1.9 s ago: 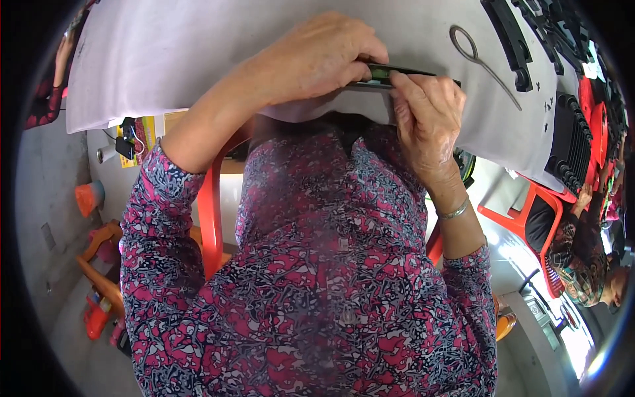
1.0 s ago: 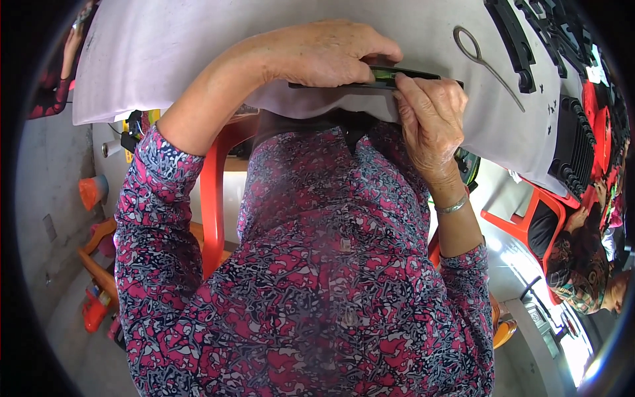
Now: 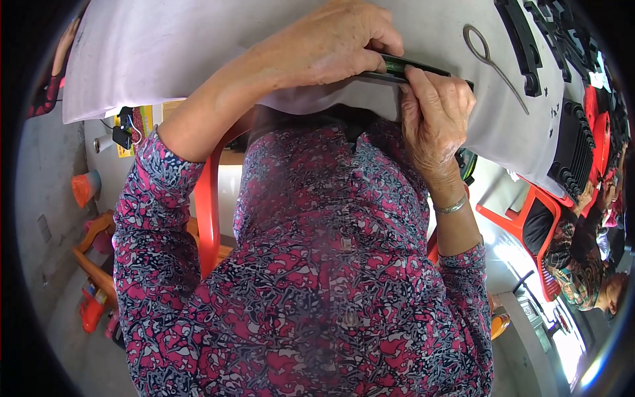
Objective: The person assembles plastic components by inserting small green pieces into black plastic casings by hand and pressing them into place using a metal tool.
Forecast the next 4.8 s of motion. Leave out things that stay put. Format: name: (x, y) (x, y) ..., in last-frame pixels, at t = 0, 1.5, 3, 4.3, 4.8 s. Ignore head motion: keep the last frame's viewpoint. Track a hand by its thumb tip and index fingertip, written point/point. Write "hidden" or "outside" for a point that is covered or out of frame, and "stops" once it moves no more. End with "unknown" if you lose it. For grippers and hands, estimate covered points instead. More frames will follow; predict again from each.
metal tool with loop handle: (495, 66) (554, 90) (489, 59) (492, 49) (486, 48)
left hand: (376, 61)/(385, 54) (376, 82)/(385, 54) (382, 82)/(400, 51) (370, 92)/(379, 50) (285, 12)/(291, 11)

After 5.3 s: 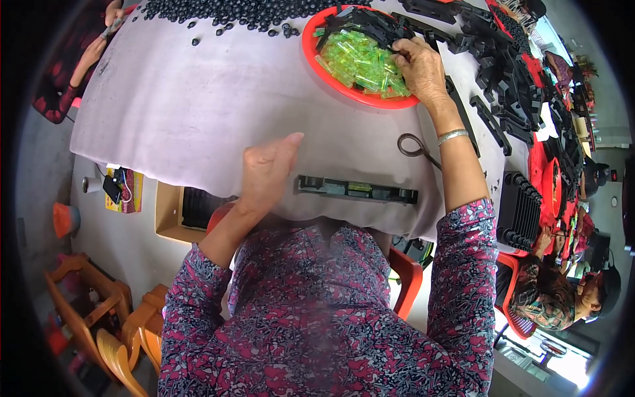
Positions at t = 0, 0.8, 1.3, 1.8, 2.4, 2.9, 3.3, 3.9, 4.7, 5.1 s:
long black plastic casing: (358, 190) (358, 190) (358, 190) (358, 190) (361, 180) (357, 180) (360, 177) (368, 177) stops
small black plastic insert: (397, 51) (369, 134) (388, 167) (388, 184) (372, 175) (372, 175) (373, 173) (375, 175) (371, 177) (367, 178)
left hand: (295, 135)/(290, 167) (361, 139)/(361, 125) (374, 178)/(387, 175) (361, 196)/(376, 175) (357, 189)/(368, 161) (353, 190)/(364, 162) (350, 194)/(362, 182) (341, 196)/(358, 181) stops
right hand: (396, 56)/(396, 48) (380, 141)/(376, 133) (406, 164)/(391, 170) (399, 175)/(398, 182) (386, 171)/(385, 178) (387, 169)/(390, 176) (389, 167)/(393, 171) (378, 182)/(390, 172) (368, 198)/(382, 178) (370, 199)/(367, 179)

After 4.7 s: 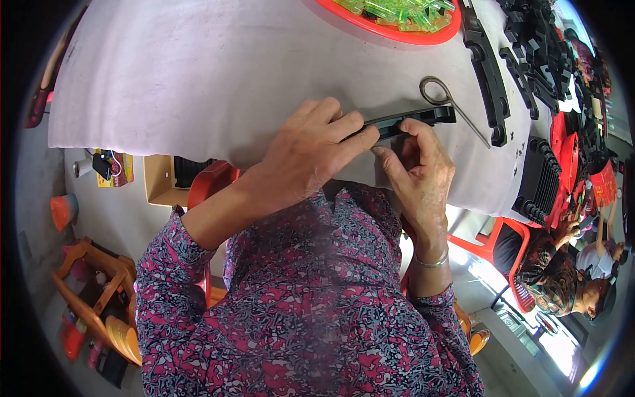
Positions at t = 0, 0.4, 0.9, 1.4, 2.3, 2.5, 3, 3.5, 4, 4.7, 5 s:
long black plastic casing: (381, 127) (382, 125) (377, 128) (376, 130) (367, 152) stops
metal tool with loop handle: (455, 107) (455, 107) (455, 107) (455, 107) (455, 107) (455, 107) (456, 107) (447, 99) (479, 123) (481, 152) (474, 146)
small black plastic insert: (387, 126) (381, 127) (376, 130) (374, 133) (368, 152) (373, 148) (377, 153) (379, 152) (380, 152) (380, 148) (375, 147)
left hand: (346, 151)/(371, 131) (344, 151)/(369, 132) (341, 153)/(369, 137) (338, 156)/(367, 137) (326, 168)/(351, 156) (338, 163)/(360, 153) (339, 170)/(365, 155) (340, 164)/(366, 151) stops
right hand: (382, 151)/(400, 128) (385, 152)/(382, 129) (384, 151)/(380, 133) (382, 151)/(379, 138) (390, 171)/(397, 156) (386, 169)/(391, 155) (441, 112)/(455, 96) (430, 95)/(442, 84) (483, 89)/(472, 87) (560, 141)/(497, 162) (545, 133)/(491, 155)

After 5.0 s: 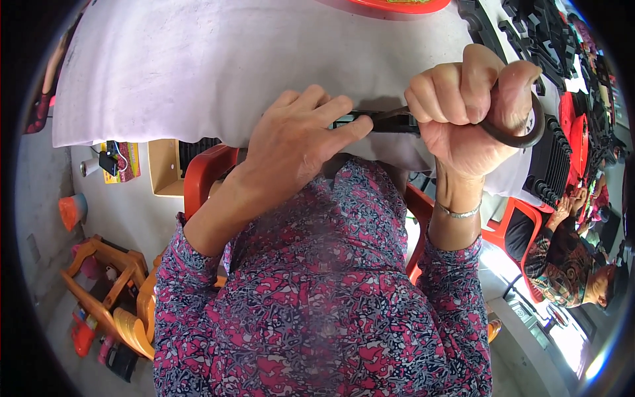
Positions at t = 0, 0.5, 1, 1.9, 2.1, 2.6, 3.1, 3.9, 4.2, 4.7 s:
long black plastic casing: (358, 120) (356, 118) (366, 119) (370, 119) (373, 122) (362, 126) (348, 123) (338, 121) (320, 126) (307, 119)
metal tool with loop handle: (466, 103) (421, 107) (469, 104) (453, 91) (449, 86) (488, 77) (445, 71) stops
small black plastic insert: (367, 119) (366, 119) (366, 120) (365, 118) (367, 118) (360, 116) (356, 117) (351, 113) (336, 115) hidden
left hand: (334, 138)/(360, 123) (335, 136)/(359, 121) (329, 137)/(355, 122) (325, 131)/(355, 119) (326, 130)/(355, 116) (322, 127)/(347, 110) (326, 130)/(334, 101) (331, 129)/(337, 101) (331, 128)/(342, 88) (331, 121)/(351, 65)
right hand: (544, 84)/(488, 114) (466, 53)/(437, 113) (508, 66)/(481, 113) (485, 55)/(464, 97) (479, 56)/(461, 94) (485, 40)/(488, 80) (436, 70)/(443, 66) (363, 147)/(401, 102) (371, 138)/(367, 105) (352, 139)/(330, 128)

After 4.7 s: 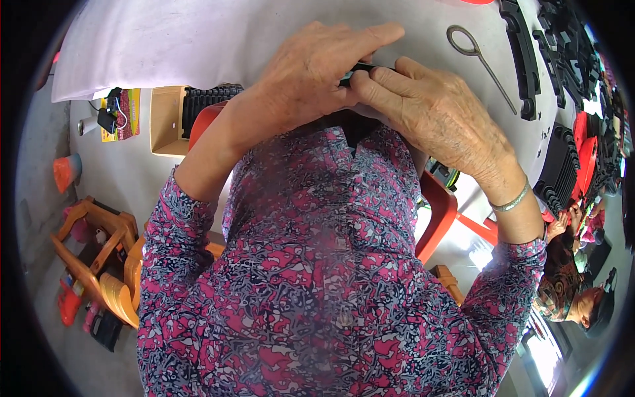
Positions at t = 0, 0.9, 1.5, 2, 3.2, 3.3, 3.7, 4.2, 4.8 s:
long black plastic casing: (362, 72) (360, 73) (364, 62) (149, 4) (137, 4) stops
long black plastic casing: (522, 57) (522, 57) (522, 57) (522, 57) (531, 73) (533, 70) (461, 44) (415, 17) (406, 82)
left hand: (367, 87)/(404, 33) (365, 88)/(403, 37) (323, 77)/(339, 35) (150, 25)/(133, 17) (234, 7)/outside (270, 14)/outside (395, 51)/outside (401, 49)/(397, 8) (394, 101)/(419, 83)
right hand: (388, 108)/(370, 92) (383, 111)/(381, 99) (463, 81)/(465, 50) (517, 79)/(540, 78) (523, 98)/(528, 103) (524, 101)/(528, 105) (475, 94)/(482, 94) (380, 87)/(392, 77) outside

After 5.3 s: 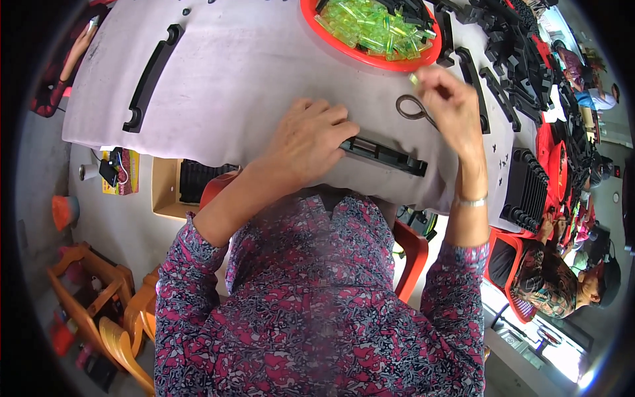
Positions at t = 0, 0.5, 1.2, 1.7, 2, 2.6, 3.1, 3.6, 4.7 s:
small green vial: (415, 79) (373, 148) (375, 145) (370, 142) (370, 147) (370, 149) (364, 144) (375, 151) (376, 146)
left hand: (336, 151)/(350, 133) (346, 155)/(358, 136) (369, 144)/(365, 137) (361, 140)/(359, 134) (355, 143)/(357, 133) (336, 161)/(355, 129) (336, 152)/(352, 136) (347, 162)/(381, 128) (368, 167)/(381, 130)
right hand: (418, 91)/(416, 81) (393, 161)/(383, 146) (384, 149)/(381, 137) (378, 143)/(379, 135) (380, 141)/(382, 132) (424, 121)/(427, 112) (359, 168)/(366, 140) (371, 168)/(375, 143) (393, 153)/(394, 135)

